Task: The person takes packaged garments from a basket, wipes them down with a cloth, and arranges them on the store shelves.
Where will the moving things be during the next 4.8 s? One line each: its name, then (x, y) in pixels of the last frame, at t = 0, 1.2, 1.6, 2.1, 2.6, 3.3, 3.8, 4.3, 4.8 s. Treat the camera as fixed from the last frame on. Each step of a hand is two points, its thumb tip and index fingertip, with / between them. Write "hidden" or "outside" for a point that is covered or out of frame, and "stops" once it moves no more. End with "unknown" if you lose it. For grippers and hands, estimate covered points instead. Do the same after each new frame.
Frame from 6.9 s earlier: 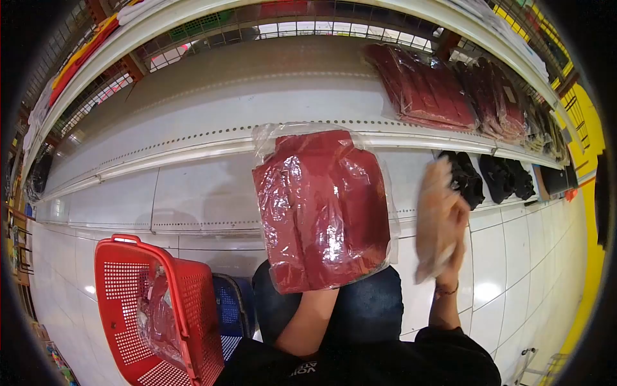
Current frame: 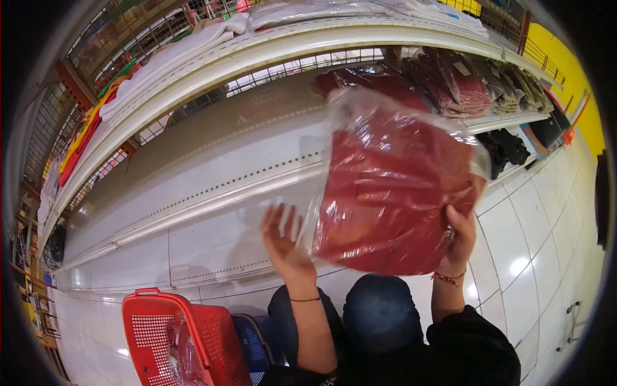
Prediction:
maroon pleated garment in loose clear plastic: (393, 188) (322, 208) (350, 229) (344, 227) (329, 219) (322, 216) (308, 220) (313, 211) (317, 172)
orange and white checked cloth: hidden hidden hidden hidden hidden hidden (381, 205) (386, 218) (294, 220)
left hand: (255, 232)/(262, 205) (286, 253)/(290, 219) (296, 265)/(312, 223) (299, 242)/(306, 217) (286, 241)/(292, 213) (298, 236)/(308, 212) (301, 247)/(285, 226) (318, 242)/(302, 220) (320, 243)/(300, 220)
right hand: (448, 211)/(448, 179) (400, 204)/(397, 181) (380, 152)/(394, 142) (371, 141)/(365, 127) (420, 204)/(401, 188) (356, 304)/(329, 260) (378, 216)/(370, 194) (374, 242)/(376, 211) (333, 235)/(299, 211)

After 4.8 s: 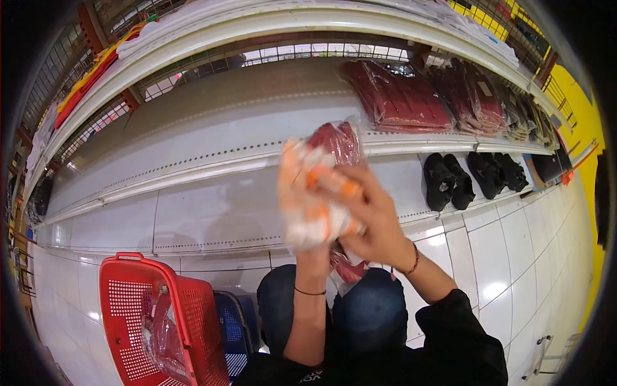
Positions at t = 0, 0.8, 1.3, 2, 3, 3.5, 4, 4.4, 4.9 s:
maroon pleated garment in loose clear plastic: (335, 154) (312, 188) (338, 199) (353, 191) (336, 210) (340, 222) (324, 188) (330, 203) (327, 177)
orange and white checked cloth: (313, 198) (370, 200) (389, 193) (419, 181) (369, 148) (328, 154) (291, 270) (342, 121) (278, 250)
left hand: (326, 228)/(308, 200) (311, 233)/(311, 217) (307, 230)/(307, 208) (322, 262)/(339, 183) (280, 230)/(299, 193) (279, 218)/(303, 188) (273, 228)/(294, 196) (270, 220)/(292, 188) (266, 219)/(287, 185)
right hand: (350, 220)/(324, 188) (367, 224)/(362, 199) (422, 196)/(383, 188) (375, 242)/(408, 173) (388, 180)/(377, 144) (361, 176)/(340, 146) (334, 282)/(305, 271) (367, 159)/(348, 125) (320, 257)/(296, 245)

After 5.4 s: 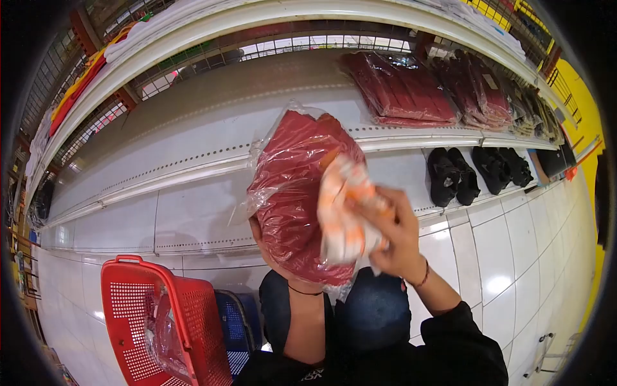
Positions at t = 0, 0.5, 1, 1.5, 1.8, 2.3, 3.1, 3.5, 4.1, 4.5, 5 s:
maroon pleated garment in loose clear plastic: (327, 183) (331, 190) (334, 198) (415, 99) (407, 95) (405, 92) (405, 88) stops
orange and white checked cloth: (349, 212) (370, 188) (391, 189) stops
right hand: (364, 239)/(351, 207) (387, 206)/(378, 188) (413, 243)/(408, 189) (465, 105)/(456, 85) (446, 96)/(455, 73) (455, 107)/(455, 86) (456, 124)/(452, 109) (455, 145)/(453, 131) (411, 309)/(419, 295) stops

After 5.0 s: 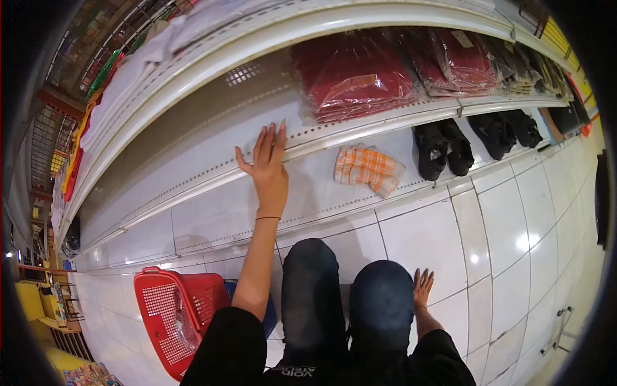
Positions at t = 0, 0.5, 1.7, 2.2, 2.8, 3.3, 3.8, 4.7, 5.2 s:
orange and white checked cloth: (369, 169) (369, 169) (369, 169) (352, 168) (359, 153) (367, 156) (432, 176) (346, 243) (333, 262)
flat maroon packaged garment with label: hidden hidden (191, 326) (191, 326) (194, 327) (170, 343) (239, 320) (366, 260) (368, 254)
left hand: (273, 164)/(284, 126) (273, 157)/(280, 126) (274, 160)/(280, 129) (252, 323)/(237, 301) (190, 347)/(194, 344) (161, 352)/(164, 344) (233, 363)/(223, 346) (341, 272)/(345, 257) (323, 263)/(338, 250)
right hand: (411, 283)/(419, 269) (413, 285)/(415, 265) (411, 284)/(410, 270) (364, 171)/(357, 160) (365, 173)/(361, 154) (375, 169)/(368, 154) (455, 189)/(448, 173) (355, 269)/(346, 249) (335, 289)/(330, 264)

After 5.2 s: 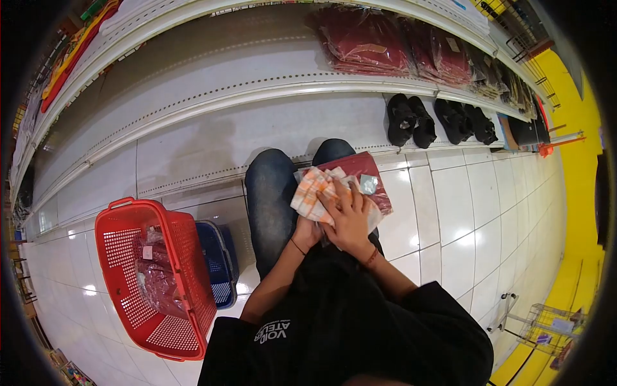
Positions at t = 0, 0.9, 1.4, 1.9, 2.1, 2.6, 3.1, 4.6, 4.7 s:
orange and white checked cloth: (320, 195) (349, 161) (352, 194) (380, 153) (398, 194) (406, 201) (464, 184) (325, 209) (334, 222)
flat maroon packaged garment with label: (352, 191) (340, 198) (344, 193) (340, 193) (349, 193) (349, 186) (352, 195) (349, 191) (348, 193)
left hand: (312, 194)/(325, 185) (308, 192)/(326, 188) (310, 193)/(327, 184) (311, 189)/(326, 184) (331, 200)/(311, 177) (362, 215)/(361, 183) (328, 195)/(335, 189) (327, 215)/(322, 194) (322, 200)/(333, 192)
right hand: (327, 217)/(326, 190) (342, 176)/(347, 156) (343, 220)/(346, 194) (364, 164)/(367, 151) (397, 188)/(386, 184) (415, 194)/(403, 185) (473, 195)/(467, 177) (336, 226)/(331, 203) (345, 239)/(337, 218)

